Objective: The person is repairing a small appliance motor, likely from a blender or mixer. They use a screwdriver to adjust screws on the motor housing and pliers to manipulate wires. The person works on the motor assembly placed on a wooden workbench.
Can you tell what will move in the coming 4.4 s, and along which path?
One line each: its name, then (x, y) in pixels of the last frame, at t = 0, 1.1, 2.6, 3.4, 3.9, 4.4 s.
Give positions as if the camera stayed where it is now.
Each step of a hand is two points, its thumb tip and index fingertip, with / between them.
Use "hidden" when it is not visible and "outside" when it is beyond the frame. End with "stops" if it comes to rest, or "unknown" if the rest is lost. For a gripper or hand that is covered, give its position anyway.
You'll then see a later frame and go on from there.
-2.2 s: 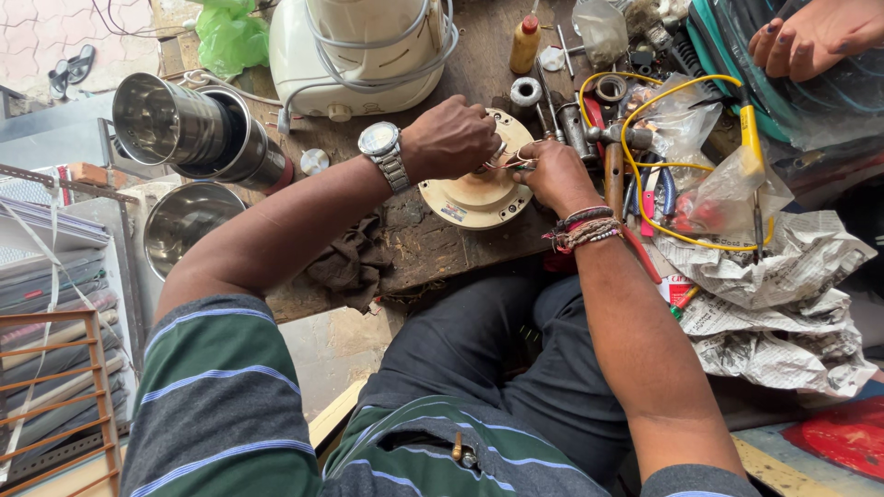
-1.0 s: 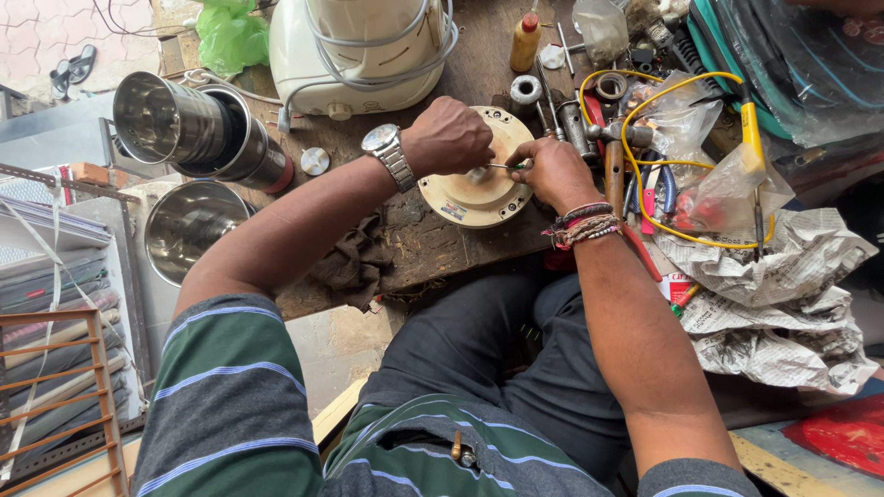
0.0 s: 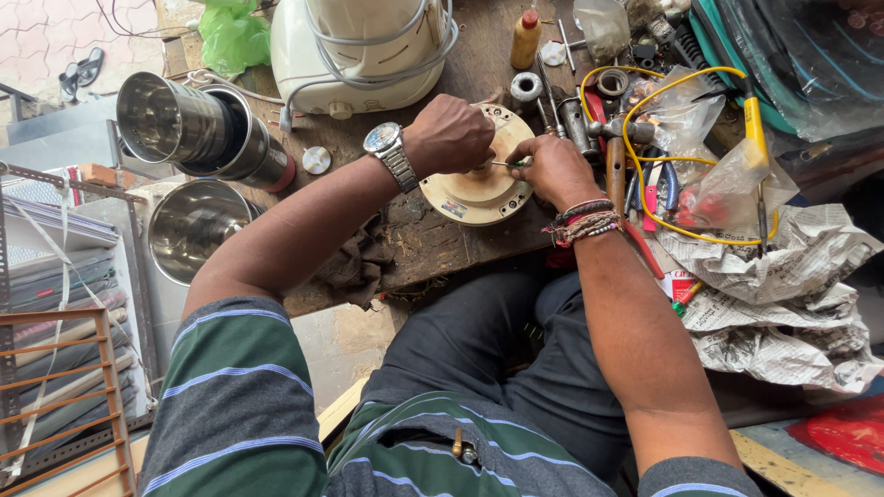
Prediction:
green-handled screwdriver: (519, 164) (540, 133) (518, 142) (540, 126) (551, 118) (550, 118)
dark brown rag: (351, 261) (336, 242) stops
left hand: (492, 152)/(458, 145) (360, 224)/(348, 205) (466, 177)/(444, 139) (446, 157)/(422, 118) (450, 170)/(438, 146) (514, 143)/(508, 97)
right hand: (512, 175)/(514, 161) (523, 139)/(535, 133) (509, 152)/(518, 144) (533, 143)/(544, 138) (530, 133)/(535, 107) (528, 117)/(534, 108)

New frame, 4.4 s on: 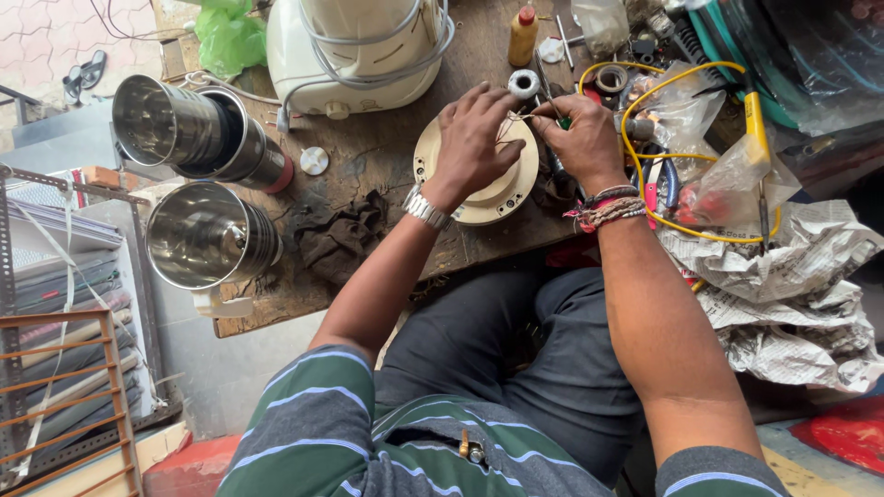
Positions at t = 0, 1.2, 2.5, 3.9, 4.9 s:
green-handled screwdriver: (557, 119) (568, 106) (542, 111) (581, 124) (592, 117)
left hand: (521, 145)/(514, 98) (524, 119)/(520, 112) (522, 130)/(521, 124) (371, 251)/(351, 225) (360, 237)/(347, 231)
right hand: (535, 118)/(540, 108) (549, 103)/(546, 90) (534, 118)/(542, 116) (566, 124)/(570, 115) (574, 111)/(578, 103)

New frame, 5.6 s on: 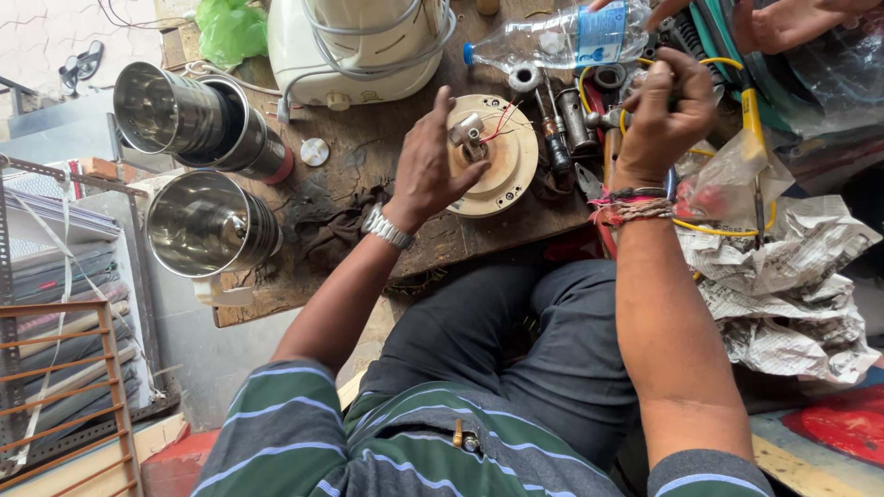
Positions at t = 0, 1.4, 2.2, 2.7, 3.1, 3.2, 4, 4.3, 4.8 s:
green-handled screwdriver: (668, 94) (592, 106) (584, 105) (582, 106) (582, 107) (582, 107) (550, 134) (539, 169) (478, 170)
left hand: (482, 167)/(437, 86) (452, 180)/(436, 94) (449, 170)/(473, 92) (489, 174)/(452, 97) (477, 168)/(472, 103) (469, 162)/(472, 97) (432, 164)/(420, 127) (434, 184)/(432, 165) (470, 213)/(468, 182)
right hand: (664, 62)/(661, 55) (578, 88)/(574, 83) (568, 88)/(564, 82) (565, 89)/(564, 83) (564, 90)/(563, 84) (564, 90)/(562, 83) (550, 146)/(548, 124) (538, 185)/(542, 166) (475, 182)/(477, 163)

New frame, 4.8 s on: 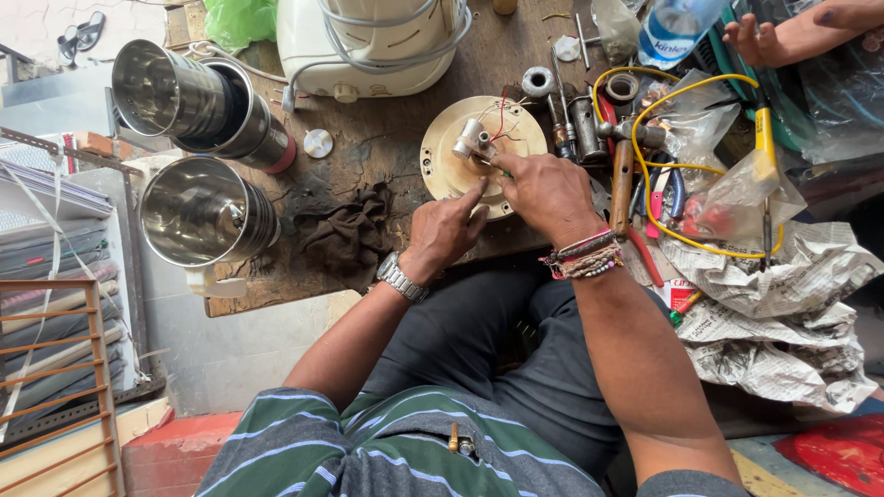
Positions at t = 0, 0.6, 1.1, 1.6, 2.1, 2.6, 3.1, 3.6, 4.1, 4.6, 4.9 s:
green-handled screwdriver: (497, 167) (491, 161) (514, 176) (501, 169) (446, 194) (453, 223) (639, 127) (577, 137) (581, 139) (590, 139) (593, 138)
dark brown rag: (345, 231) (345, 231) (350, 221) (342, 219) (411, 230) (380, 232) (372, 212) (365, 201) (374, 224) stops
left hand: (485, 210)/(484, 179) (486, 209)/(487, 176) (390, 230)/(375, 187) (377, 256)/(379, 204) (417, 229)/(437, 190) (387, 219)/(402, 201) (438, 256)/(435, 208) (398, 211)/(373, 168) (414, 255)/(380, 211) (427, 255)/(379, 209) (422, 263)/(378, 211)
right hand: (494, 179)/(496, 160) (492, 172)/(503, 156) (509, 183)/(518, 176) (499, 175)/(514, 164) (441, 214)/(455, 210) (456, 228)/(460, 222) (670, 90)/(654, 91) (587, 103)/(585, 102) (591, 102)/(591, 101) (597, 103)/(598, 102) (599, 101)/(600, 100)

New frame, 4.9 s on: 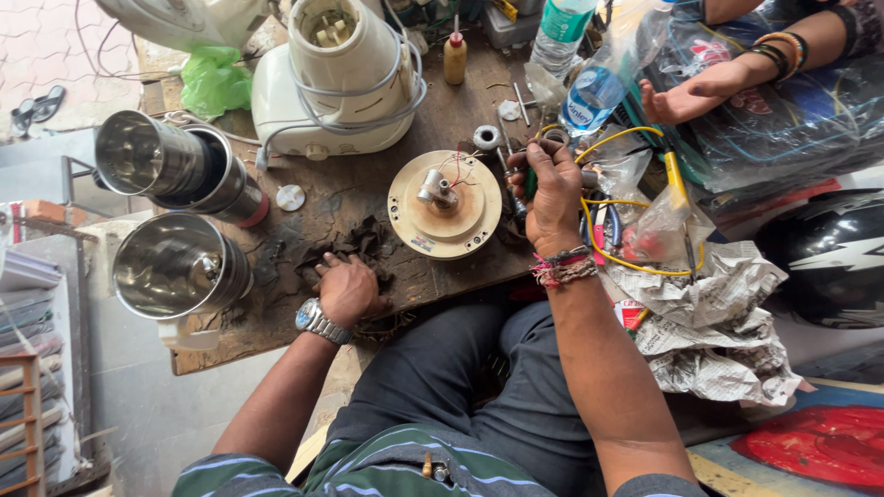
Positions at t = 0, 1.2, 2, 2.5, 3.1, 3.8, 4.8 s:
left hand: (391, 300)/(346, 254) (385, 304)/(353, 263) (384, 302)/(347, 258) (373, 292)/(346, 243) (350, 267)/(349, 271) (349, 261)/(349, 267) (355, 270)/(350, 271)
right hand: (533, 145)/(534, 145) (531, 145)/(532, 144) (529, 147)/(520, 141) (525, 146)/(514, 143) (519, 151)/(507, 145) (540, 145)/(536, 138) (524, 148)/(518, 141)

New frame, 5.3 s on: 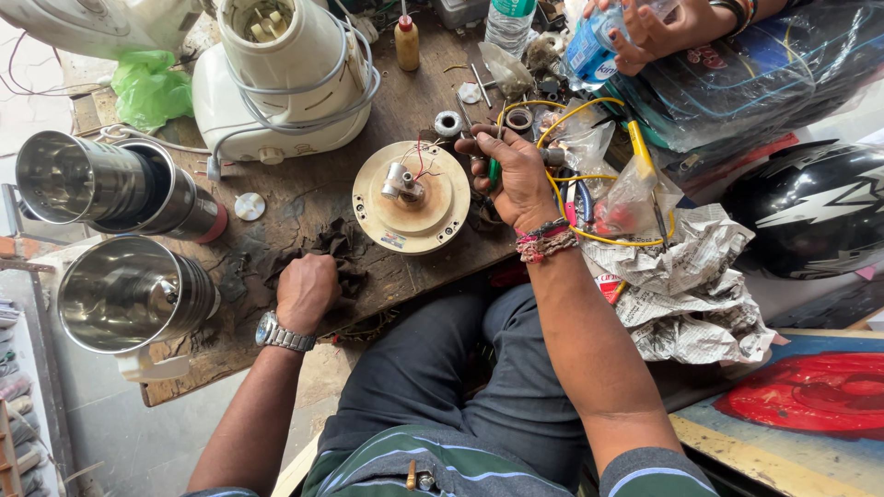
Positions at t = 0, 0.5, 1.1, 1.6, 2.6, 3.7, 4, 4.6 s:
green-handled screwdriver: (493, 164) (465, 166) (450, 184) (467, 175) (473, 159) (471, 161) hidden hidden
left hand: (328, 278)/(324, 279) (388, 236)/(363, 197) (421, 203)/(382, 158) (451, 227)/(450, 193) (446, 167)/(444, 160) stops
right hand: (484, 137)/(478, 131) (439, 167)/(450, 157) (449, 195)/(450, 184) (456, 185)/(462, 177) (456, 170)/(460, 163) (457, 167)/(463, 162) (457, 165)/(457, 170) (455, 166)/(455, 156)

